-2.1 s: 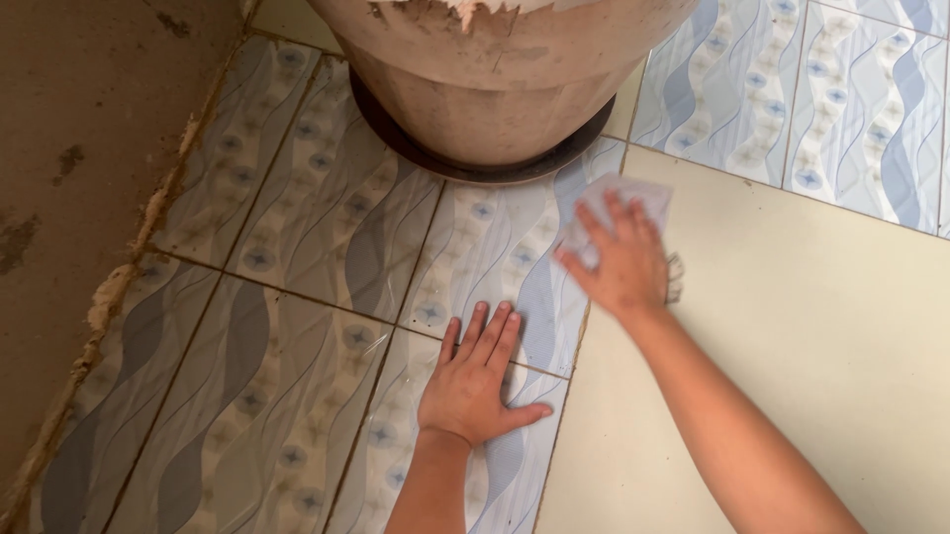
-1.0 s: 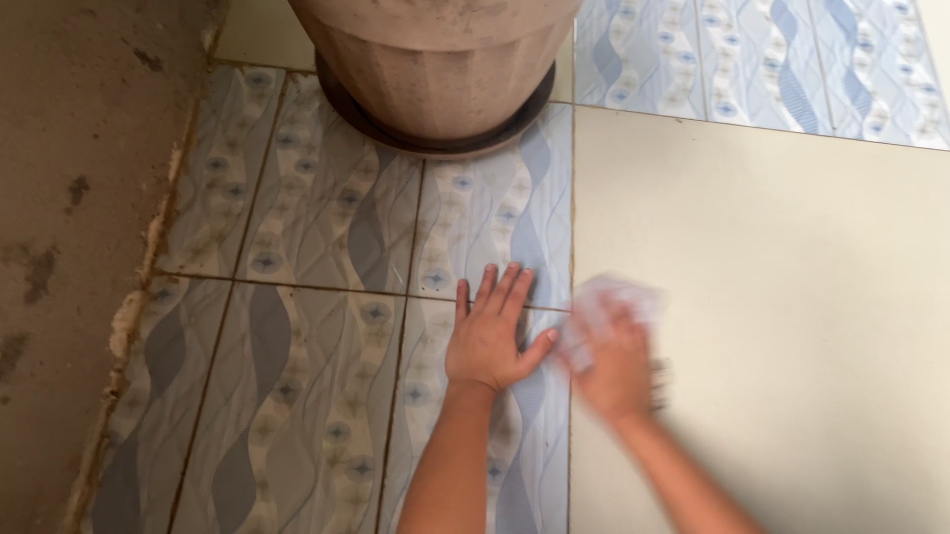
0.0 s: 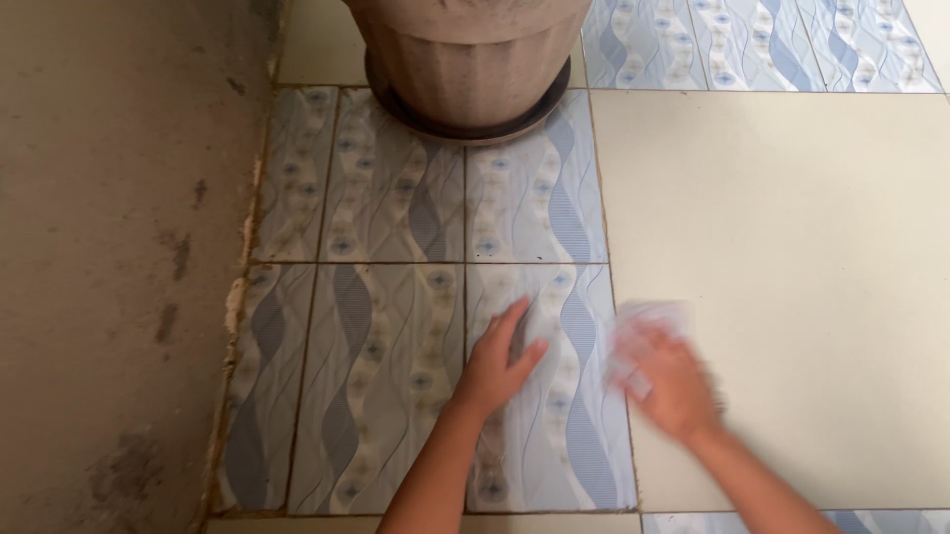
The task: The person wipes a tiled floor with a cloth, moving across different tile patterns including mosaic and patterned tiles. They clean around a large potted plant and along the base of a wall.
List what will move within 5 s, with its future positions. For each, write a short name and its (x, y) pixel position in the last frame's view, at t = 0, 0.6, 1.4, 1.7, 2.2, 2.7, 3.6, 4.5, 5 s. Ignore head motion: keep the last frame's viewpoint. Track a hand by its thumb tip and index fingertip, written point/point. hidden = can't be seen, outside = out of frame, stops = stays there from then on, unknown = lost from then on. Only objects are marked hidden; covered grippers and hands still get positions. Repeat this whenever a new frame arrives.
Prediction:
small pale gray cleaning cloth: (655, 349) (647, 358) (537, 393) (624, 288) (570, 287) (464, 341) (422, 291) (636, 300) (540, 369)
left hand: (541, 345)/(523, 301) (501, 418)/(450, 329) (481, 376)/(449, 331) (479, 370)/(444, 328) (477, 370)/(434, 322) (470, 364)/(426, 318) (480, 360)/(417, 314) (473, 367)/(436, 323) (472, 359)/(436, 324)
right hand: (612, 375)/(616, 340) (603, 381)/(604, 339) (524, 441)/(511, 401) (568, 291)/(590, 261) (538, 319)/(535, 284) (469, 373)/(452, 328) (411, 342)/(387, 310) (609, 317)/(620, 280) (516, 410)/(513, 363)

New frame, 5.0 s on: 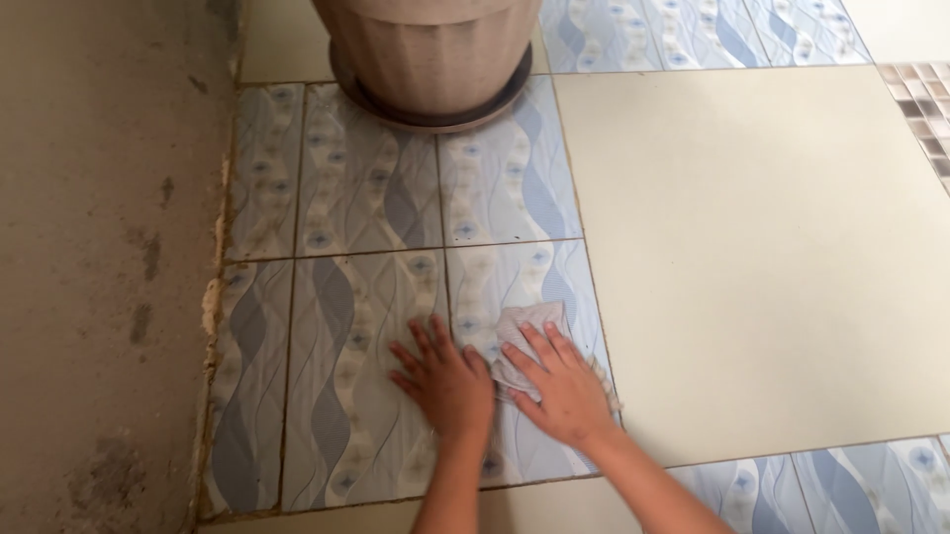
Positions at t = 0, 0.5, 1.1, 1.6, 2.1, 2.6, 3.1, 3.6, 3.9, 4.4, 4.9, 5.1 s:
small pale gray cleaning cloth: (536, 349) (781, 292) (718, 263) (714, 253) (708, 254) (689, 275) (764, 290) (667, 340) (783, 338) (679, 389) (841, 420) (772, 445)
left hand: (469, 346)/(431, 313) (624, 349)/(589, 287) (623, 346)/(586, 287) (621, 348)/(585, 286) (619, 347)/(587, 285) (617, 347)/(584, 284) (619, 347)/(584, 286) (616, 349)/(580, 288) (617, 347)/(580, 291) (604, 342)/(575, 295) (680, 408)/(656, 326) (770, 418)/(744, 352)
right hand: (515, 390)/(509, 344) (743, 296)/(781, 274) (672, 268)/(705, 239) (673, 260)/(683, 231) (674, 268)/(683, 237) (659, 296)/(663, 258) (728, 306)/(741, 273) (631, 365)/(635, 332) (751, 352)/(751, 322) (647, 427)/(647, 380) (778, 435)/(804, 389) (747, 492)/(737, 449)

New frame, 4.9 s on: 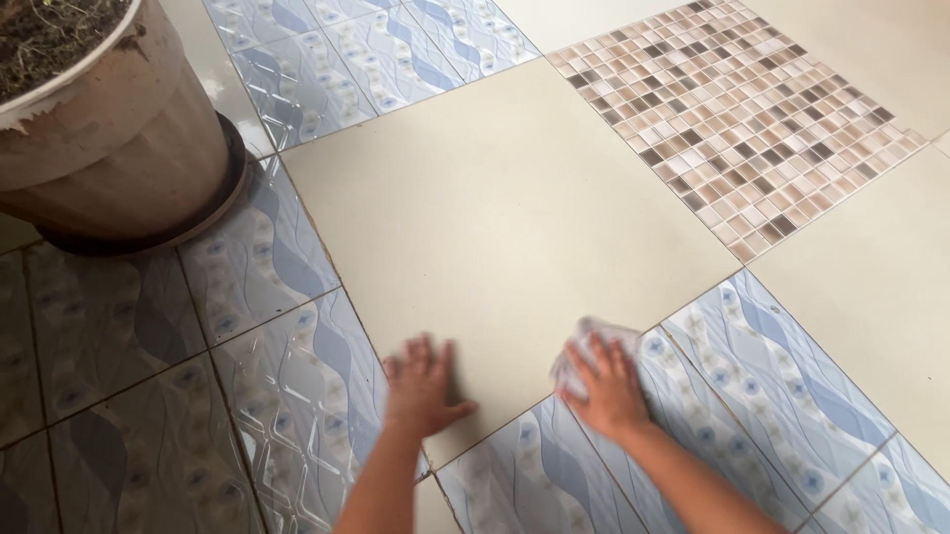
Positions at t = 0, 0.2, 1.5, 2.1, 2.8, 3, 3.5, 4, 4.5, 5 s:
small pale gray cleaning cloth: (597, 357) (554, 402) (737, 280) (739, 290) (790, 320) (697, 316) (896, 399) (827, 369) (738, 404) (797, 389)
left hand: (471, 405)/(434, 340) (539, 382)/(507, 334) (578, 385)/(532, 327) (572, 384)/(525, 324) (714, 422)/(673, 324) (720, 424)/(665, 325) (712, 435)/(672, 332) (711, 434)/(670, 330) (699, 432)/(669, 329) (703, 423)/(669, 328)
right hand: (560, 391)/(568, 343) (544, 453)/(532, 418) (701, 281)/(712, 257) (695, 311)/(701, 281) (748, 317)/(764, 294) (671, 339)/(663, 314) (853, 370)/(890, 363) (784, 375)/(799, 348) (704, 444)/(696, 403) (747, 416)/(759, 378)

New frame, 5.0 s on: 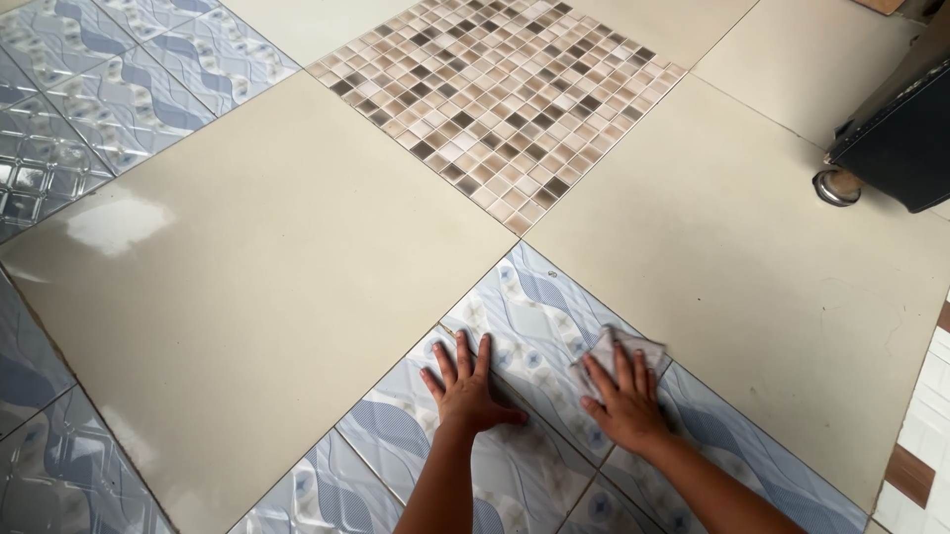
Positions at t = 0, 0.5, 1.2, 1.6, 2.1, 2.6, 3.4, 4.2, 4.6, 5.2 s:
small pale gray cleaning cloth: (619, 360) (681, 361) (701, 338) (620, 291) (531, 277) (732, 268) (601, 208) (608, 296) (737, 336) (842, 398)
left hand: (525, 427)/(485, 337) (514, 385)/(483, 318) (531, 332)/(499, 296) (510, 317)/(499, 290) (509, 318)/(491, 292) (508, 325)/(490, 299) (510, 320)/(477, 288) (495, 321)/(466, 294) (491, 320)/(462, 292) (626, 363)/(614, 321)
right hand: (582, 399)/(588, 357) (636, 366)/(659, 336) (651, 338)/(679, 317) (599, 321)/(596, 293) (511, 310)/(505, 283) (697, 260)/(718, 248) (575, 217)/(580, 200) (579, 314)/(581, 290) (693, 330)/(719, 310) (795, 383)/(819, 364)

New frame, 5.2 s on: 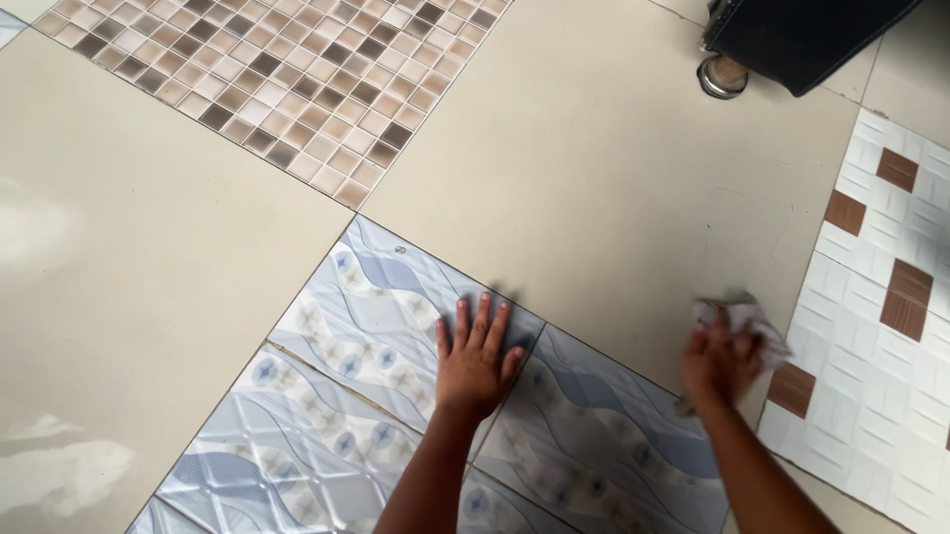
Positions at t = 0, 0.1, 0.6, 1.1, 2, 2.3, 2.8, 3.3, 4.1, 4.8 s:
small pale gray cleaning cloth: (736, 334) (650, 319) (710, 335) (713, 322) (621, 302) (626, 314) (606, 335) (773, 296) (775, 219) (691, 194)
left hand: (519, 348)/(502, 303) (543, 360)/(525, 315) (571, 421)/(531, 316) unknown
right hand: (693, 326)/(714, 302) (613, 342)/(618, 311) (668, 341)/(690, 315) (667, 332)/(686, 301) (575, 321)/(591, 289) (608, 349)/(602, 315) (576, 366)/(578, 327) (726, 309)/(746, 281) (724, 215)/(758, 202) (655, 207)/(662, 179)

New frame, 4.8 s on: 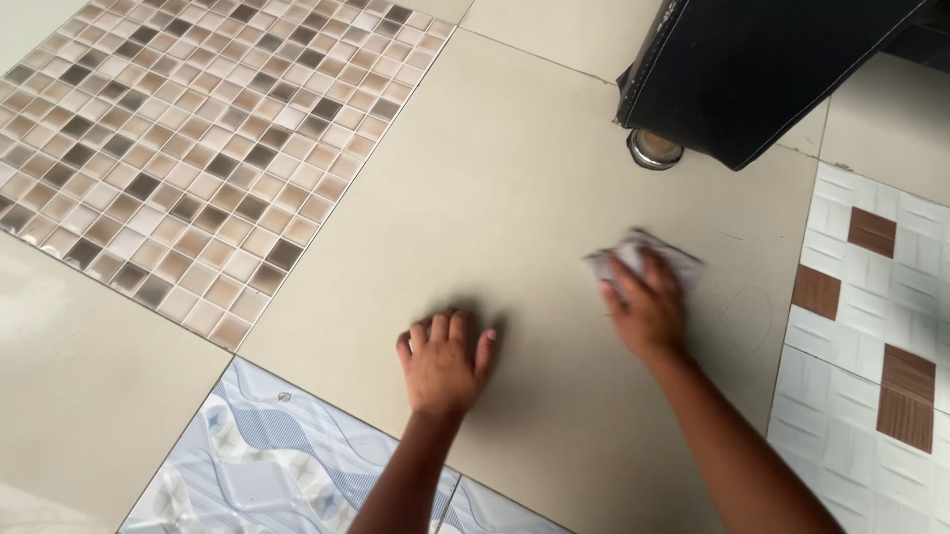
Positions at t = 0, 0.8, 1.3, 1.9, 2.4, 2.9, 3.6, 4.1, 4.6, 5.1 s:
small pale gray cleaning cloth: (643, 270) (577, 203) (589, 239) (516, 206) (551, 154) (578, 131) (655, 232) (496, 262) (479, 274) (263, 264)
left hand: (487, 340)/(457, 318) (523, 311)/(465, 239) (520, 310)/(462, 240) (522, 306)/(462, 235) (519, 308)/(463, 238) (516, 307)/(461, 236) (516, 309)/(455, 237) (514, 313)/(515, 269) (495, 309)/(497, 267) (305, 274)/(278, 252)
right hand: (603, 286)/(610, 253) (546, 221)/(548, 193) (553, 267)/(556, 234) (499, 247)/(490, 219) (514, 178)/(522, 148) (538, 143)/(553, 119) (619, 234)/(638, 214) (529, 288)/(543, 264) (521, 307)/(535, 281) (522, 303)/(534, 276)

